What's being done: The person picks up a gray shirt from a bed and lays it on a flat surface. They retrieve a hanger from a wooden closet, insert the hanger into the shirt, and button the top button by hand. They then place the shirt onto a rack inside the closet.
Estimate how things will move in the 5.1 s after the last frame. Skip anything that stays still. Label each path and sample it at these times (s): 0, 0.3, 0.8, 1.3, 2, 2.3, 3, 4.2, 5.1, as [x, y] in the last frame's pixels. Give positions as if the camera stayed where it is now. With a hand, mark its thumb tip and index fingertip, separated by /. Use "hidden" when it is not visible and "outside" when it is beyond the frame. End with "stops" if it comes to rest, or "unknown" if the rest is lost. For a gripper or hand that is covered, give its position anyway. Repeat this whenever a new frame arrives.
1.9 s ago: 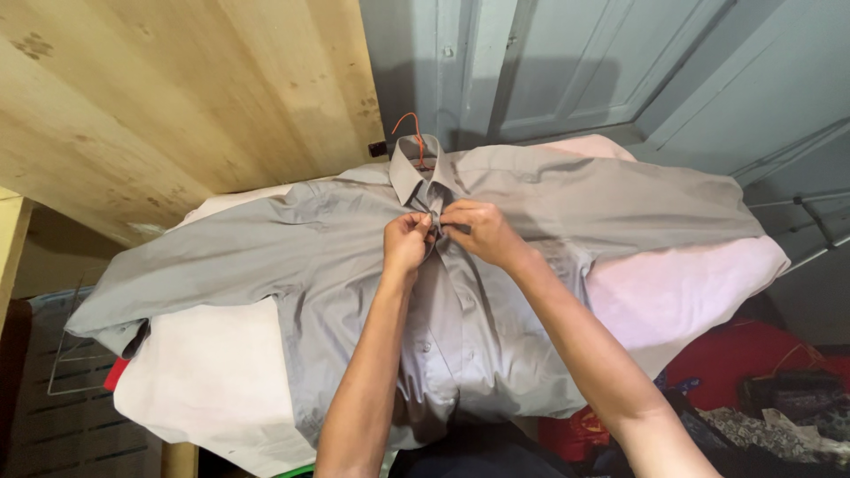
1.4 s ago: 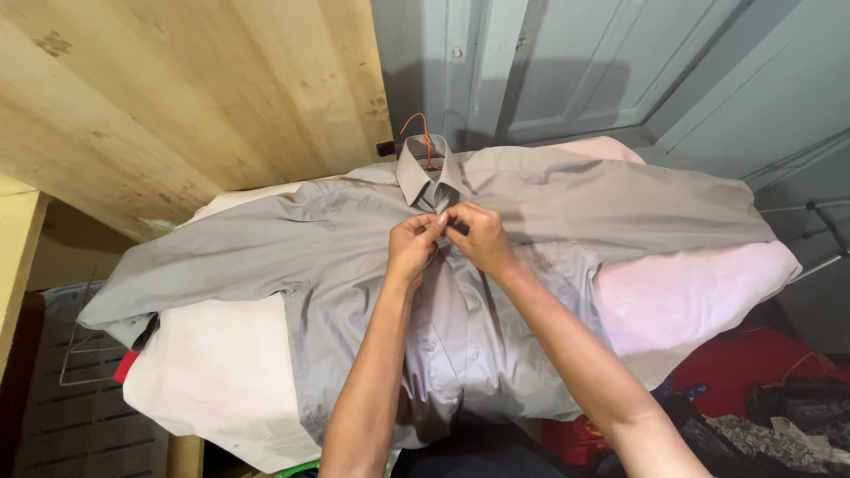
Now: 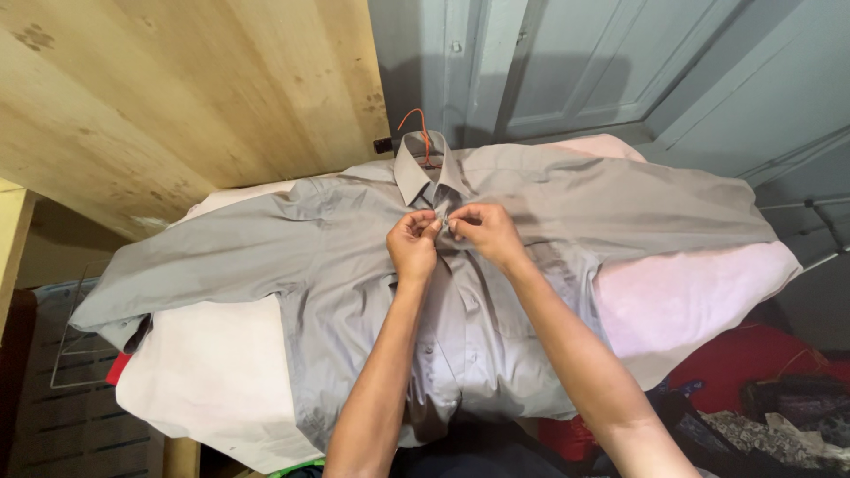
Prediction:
left hand: [437, 221]/[432, 214] [436, 220]/[432, 214] [436, 222]/[434, 214] [437, 222]/[428, 209] [434, 224]/[422, 210] [431, 223]/[421, 212] [434, 215]/[424, 207] [441, 303]/[428, 285] [444, 281]/[441, 281]
right hand: [454, 224]/[449, 222] [453, 223]/[451, 219] [449, 222]/[449, 219] [444, 225]/[446, 216] [442, 235]/[444, 222] [438, 236]/[444, 230] [444, 214]/[443, 217] [460, 293]/[460, 285] [461, 279]/[463, 276]

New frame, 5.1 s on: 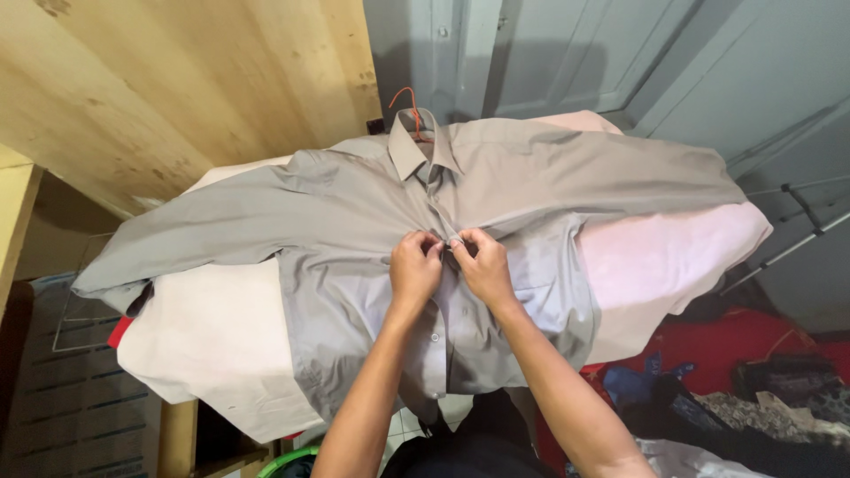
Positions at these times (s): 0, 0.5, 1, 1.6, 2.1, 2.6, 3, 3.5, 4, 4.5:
left hand: [439, 244]/[436, 244] [435, 238]/[438, 243] [442, 240]/[445, 242] [438, 236]/[441, 240] [438, 235]/[442, 239] [444, 229]/[446, 237] [440, 230]/[445, 234] [438, 231]/[434, 226] stops

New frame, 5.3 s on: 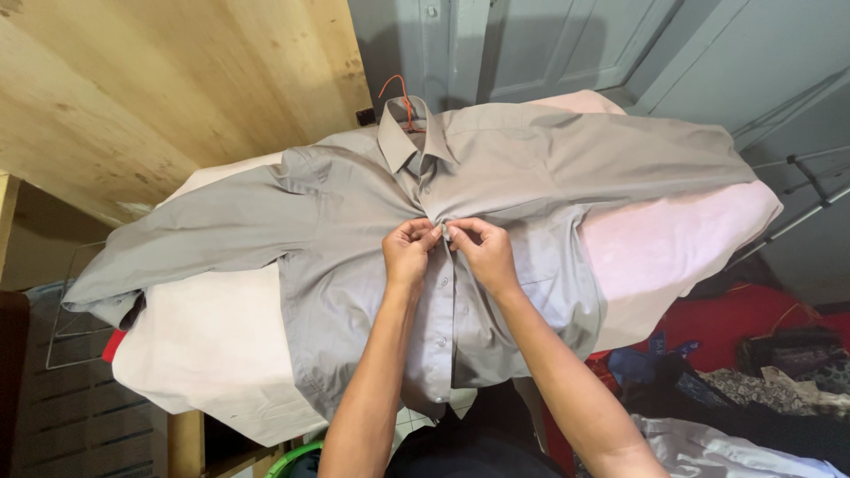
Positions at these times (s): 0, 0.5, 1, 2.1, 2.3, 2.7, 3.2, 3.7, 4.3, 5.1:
left hand: [438, 228]/[434, 224] [437, 229]/[435, 220] [440, 234]/[436, 222] [424, 196]/[417, 199] [424, 191]/[410, 197] [415, 193]/[415, 196] [432, 235]/[417, 233] [439, 287]/[426, 280] [448, 288]/[445, 287] [445, 282]/[444, 285]
right hand: [452, 230]/[448, 226] [453, 229]/[449, 221] [453, 236]/[449, 228] [445, 203]/[443, 194] [432, 194]/[435, 188] [429, 205]/[428, 194] [468, 206]/[473, 204] [459, 296]/[467, 293] stops

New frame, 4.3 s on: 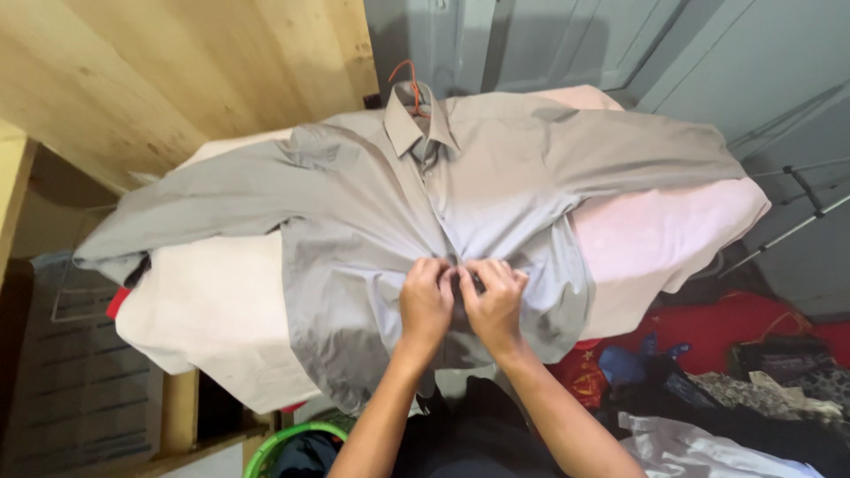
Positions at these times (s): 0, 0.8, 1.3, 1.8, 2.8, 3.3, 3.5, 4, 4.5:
left hand: [449, 267]/[446, 266] [446, 264]/[445, 267] [442, 261]/[445, 267] [451, 250]/[448, 265] [443, 257]/[444, 253] stops

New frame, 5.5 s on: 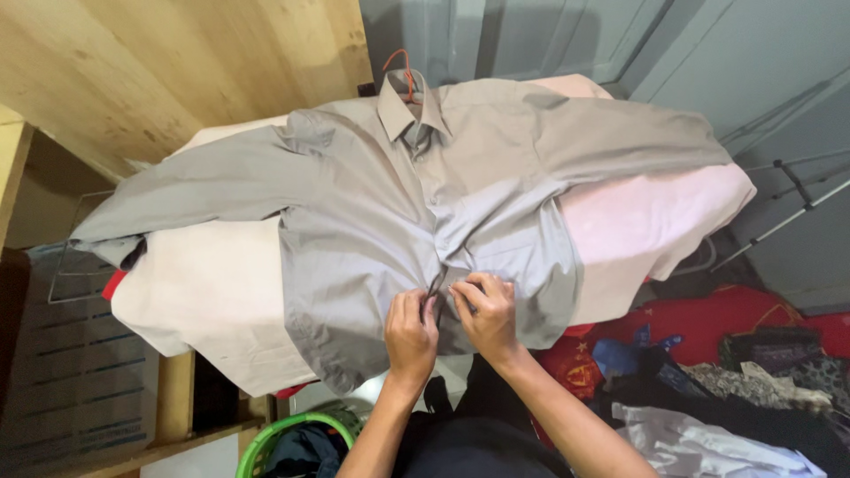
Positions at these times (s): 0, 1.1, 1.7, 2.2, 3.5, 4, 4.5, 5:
left hand: [431, 298]/[425, 293] [427, 288]/[422, 295] [442, 293]/[443, 296] [444, 286]/[450, 289] [449, 271]/[448, 274] [444, 270]/[445, 268] [443, 272]/[443, 267] [447, 277]/[444, 271]

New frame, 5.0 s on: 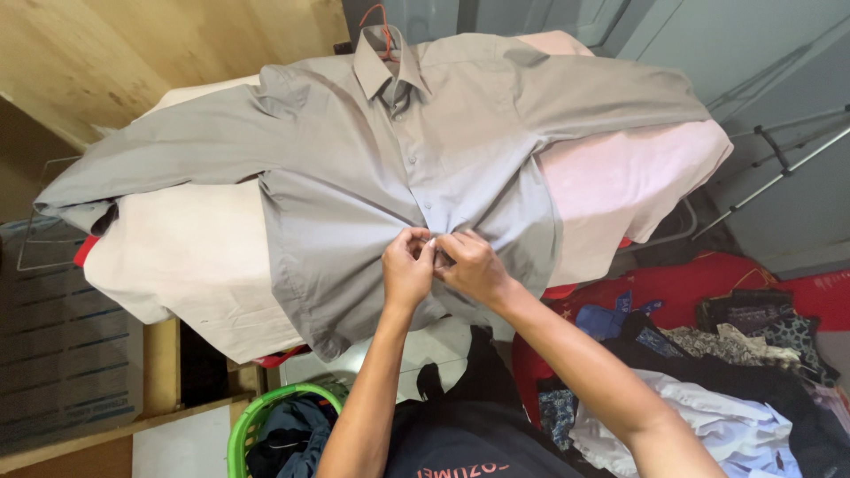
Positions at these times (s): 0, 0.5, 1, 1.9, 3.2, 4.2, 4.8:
left hand: [431, 241]/[428, 236] [418, 266]/[412, 266] [437, 263]/[428, 258] [441, 303]/[433, 301] [449, 301]/[447, 294] [453, 289]/[458, 288] [449, 280]/[451, 277]
right hand: [438, 255]/[439, 247] [452, 250]/[453, 244] [454, 250]/[457, 243] [467, 306]/[469, 302] stops

